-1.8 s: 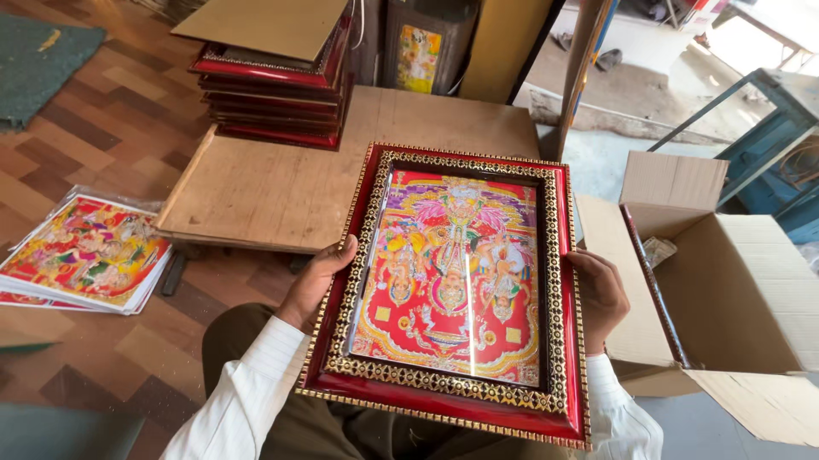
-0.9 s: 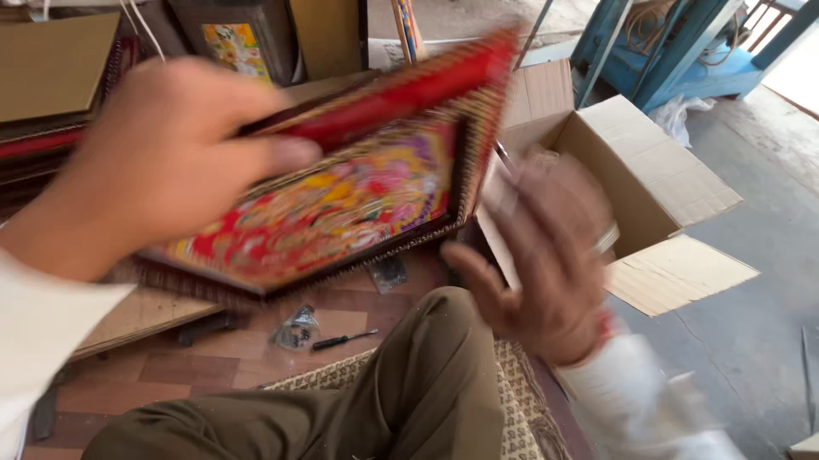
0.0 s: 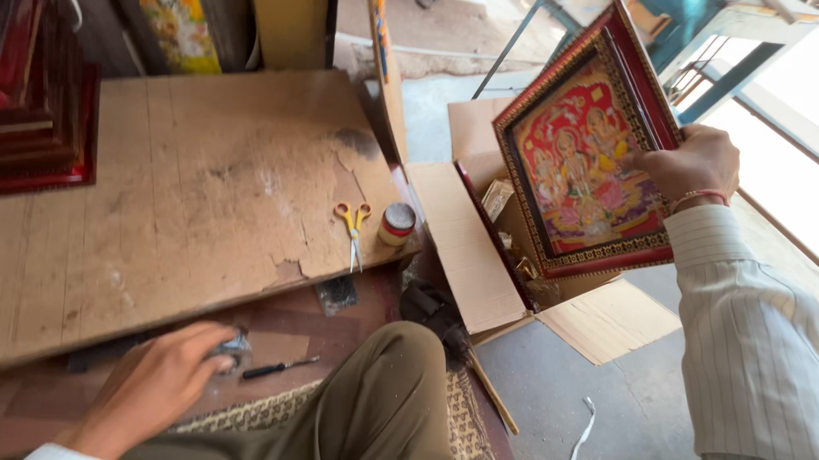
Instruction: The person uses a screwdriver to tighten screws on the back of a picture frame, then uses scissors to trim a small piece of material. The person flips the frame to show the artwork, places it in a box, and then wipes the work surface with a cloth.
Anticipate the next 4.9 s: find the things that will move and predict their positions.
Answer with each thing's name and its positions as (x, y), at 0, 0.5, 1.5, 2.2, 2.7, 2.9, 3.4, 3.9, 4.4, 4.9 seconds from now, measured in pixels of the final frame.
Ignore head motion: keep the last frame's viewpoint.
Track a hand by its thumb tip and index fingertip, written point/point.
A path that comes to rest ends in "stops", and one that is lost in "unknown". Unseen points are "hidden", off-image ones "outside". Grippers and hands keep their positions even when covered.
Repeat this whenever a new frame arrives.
red and gold framed deity picture: (582, 160) (577, 181) (492, 221) (484, 208) (472, 179) (466, 200) stops
brown backing board: outside outside outside outside outside outside outside outside outside (285, 255)
left hand: (236, 355)/(241, 325) (190, 432)/(188, 409) (176, 436)/(174, 421) (288, 410)/(272, 403) (291, 398)/(275, 398) (205, 307)/(202, 299) outside outside (7, 195)/outside (263, 387)/(271, 361)
right hand: (627, 160)/(650, 151) (622, 183)/(645, 175) (497, 234)/(505, 237) (479, 224)/(494, 235) (480, 191)/(501, 189) (369, 229)/(372, 212) (270, 297)/(274, 284) (257, 303)/(262, 289) (252, 258)/(258, 235) (343, 256)/(342, 249)

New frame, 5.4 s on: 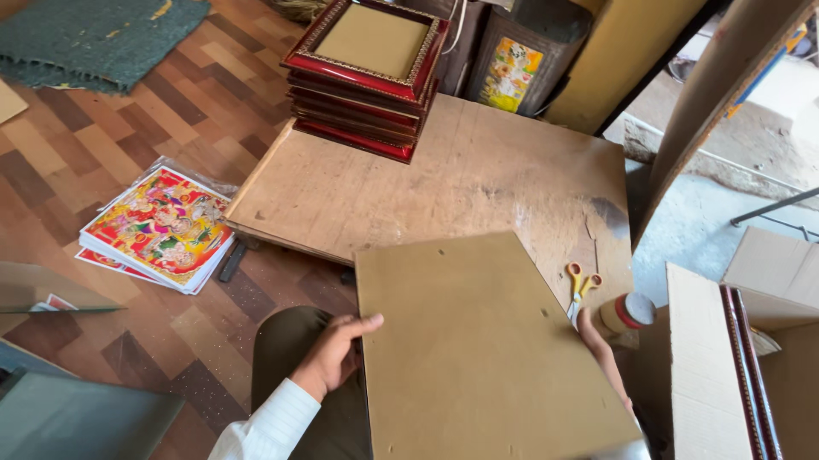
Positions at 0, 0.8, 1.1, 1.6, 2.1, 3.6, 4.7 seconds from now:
brown backing board: (480, 351) (449, 258) (448, 256) (444, 258) (463, 261) (477, 252) (447, 179)
small black-handled screwdriver: (459, 369) (459, 369) (459, 369) (459, 369) (443, 384) (442, 230) hidden
left hand: (376, 318)/(388, 319) (438, 330)/(440, 330) (369, 239)/(362, 226) (366, 242)/(359, 234) (377, 238)/(373, 235) (400, 236)/(392, 234) (335, 203)/(370, 195)
right hand: (600, 318)/(551, 324) (509, 324)/(525, 307) (496, 355)/(526, 318) (572, 301)/(582, 300) (454, 390)/(446, 377) (457, 230)/(461, 224) (574, 263)/(563, 259)

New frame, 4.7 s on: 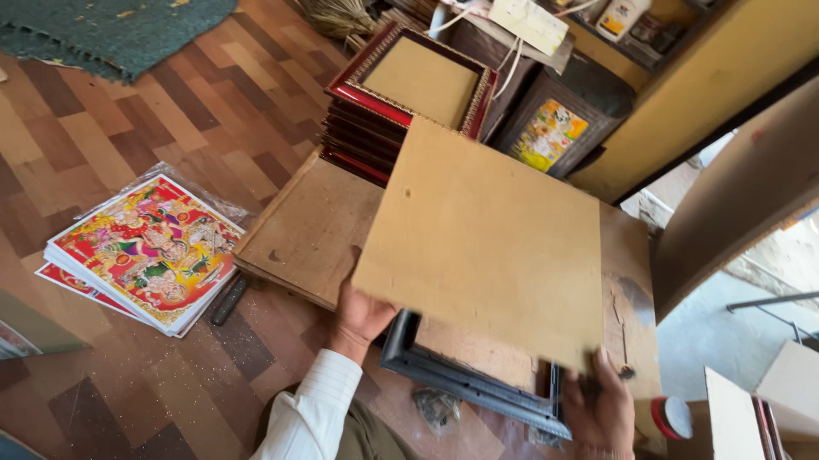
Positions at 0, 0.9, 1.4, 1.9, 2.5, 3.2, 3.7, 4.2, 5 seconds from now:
brown backing board: (486, 243) (415, 103) stops
empty picture frame with black back: (476, 358) (481, 326) (484, 324) (478, 317) stops
clear glass pane: hidden hidden hidden hidden hidden (245, 249) (433, 292) (482, 298) (483, 312)
left hand: (359, 250)/(399, 247) (384, 263)/(405, 259) (380, 328)/(377, 313) outside outside (60, 225)/(63, 231) (331, 251)/(331, 251) (385, 288)/(389, 283) (392, 305)/(386, 297)
right hand: (600, 348)/(589, 340) (482, 339)/(468, 331) (450, 436)/(448, 422) (439, 420)/(442, 392) (429, 418)/(435, 394) (427, 401)/(426, 379) (514, 383)/(497, 356) (540, 369)/(531, 354) (546, 370)/(538, 358)

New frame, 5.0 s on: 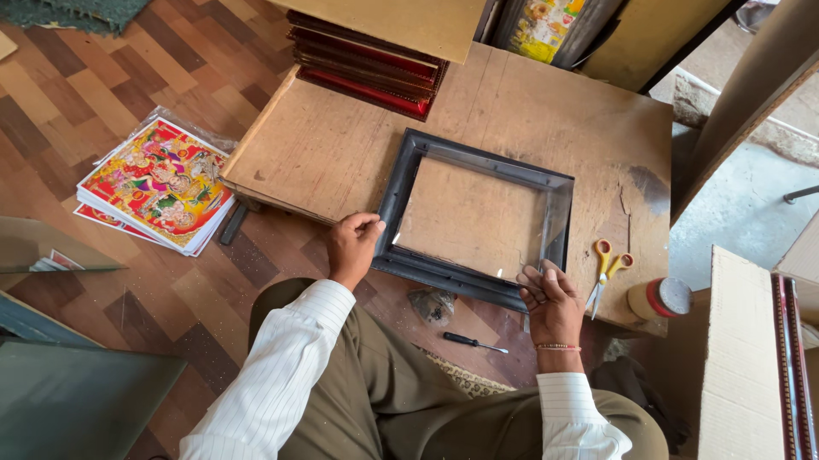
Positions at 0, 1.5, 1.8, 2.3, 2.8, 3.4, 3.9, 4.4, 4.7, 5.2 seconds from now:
empty picture frame with black back: (473, 220) outside outside (383, 3) stops
clear glass pane: (480, 217) (555, 183) (548, 181) (507, 217) (490, 230) (473, 223) (474, 221) (465, 216) stops
small powder jar with red band: (659, 299) (659, 299) (659, 299) (659, 299) (659, 299) (659, 299) (671, 301) (656, 270) (539, 236) (492, 199)
left hand: (384, 216)/(379, 210) (298, 21)/(295, 28) (302, 42)/(292, 53) (413, 177)/(414, 173) (413, 251)/(432, 241) (397, 243)/(395, 228) (391, 229)/(387, 219) (394, 223)/(390, 214) (397, 221)/(394, 214) (409, 219)/(406, 215)
right hand: (552, 270)/(544, 260) (588, 281)/(592, 256) (565, 283)/(563, 256) (551, 263)/(542, 250) (536, 273)/(531, 252) (510, 276)/(499, 284) (627, 284)/(711, 321) (622, 265)/(685, 270) (534, 259)/(548, 221) (508, 224)/(493, 191)

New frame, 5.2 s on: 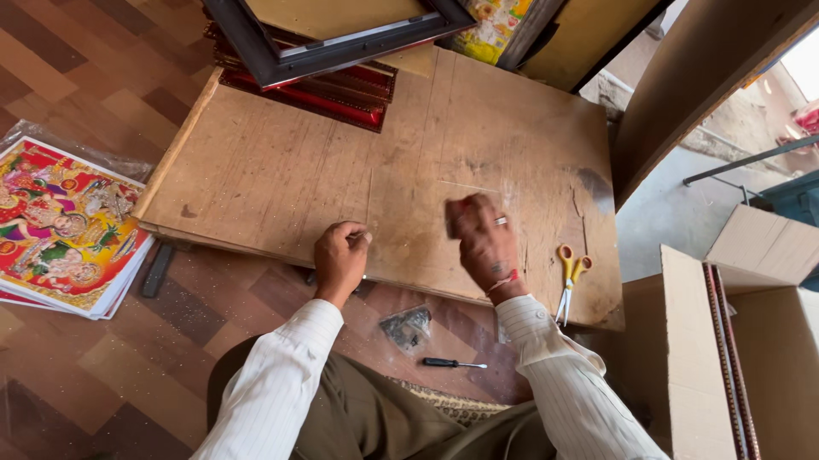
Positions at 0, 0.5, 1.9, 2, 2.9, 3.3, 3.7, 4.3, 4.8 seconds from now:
clear glass pane: (435, 243) (435, 243) (441, 237) (436, 235) (439, 232) (438, 225) (447, 223) (440, 226) (441, 226)
small powder jar with red band: (463, 217) (500, 200) (618, 294) stops
left hand: (366, 234)/(362, 230) (369, 233)/(365, 230) (365, 252)/(361, 188) (363, 257)/(362, 190) (368, 267)/(364, 201) (364, 266)/(365, 201) (385, 260)/(368, 190) (371, 262)/(366, 191) (374, 260)/(366, 189)
right hand: (471, 234)/(455, 202) (499, 219)/(510, 175) (455, 284)/(492, 239) (418, 278)/(457, 231) (400, 240)/(428, 190) (380, 262)/(402, 204) (399, 267)/(437, 212) (425, 223)/(471, 182) (422, 217)/(456, 174)

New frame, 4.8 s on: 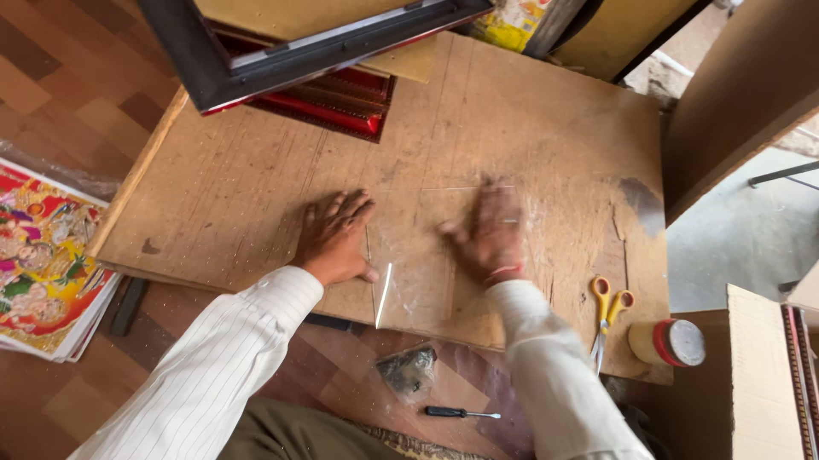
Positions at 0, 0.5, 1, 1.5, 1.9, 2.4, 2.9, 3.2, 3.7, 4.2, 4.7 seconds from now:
left hand: (377, 281)/(370, 200) (373, 279)/(369, 201) (370, 279)/(367, 202) (365, 278)/(367, 200) (363, 279)/(365, 200) (366, 280)/(366, 200) (378, 262)/(369, 175) (378, 253)/(370, 179) (371, 229)/(374, 188) (382, 239)/(378, 182) (377, 218)/(374, 185)
right hand: (432, 232)/(473, 182) (446, 224)/(491, 186) (465, 248)/(512, 208) (472, 249)/(518, 210) (415, 248)/(447, 199) (392, 262)/(418, 207) (367, 265)/(392, 194) (365, 310)/(382, 225) (355, 250)/(386, 183) (365, 390)/(386, 300) (352, 289)/(386, 215)

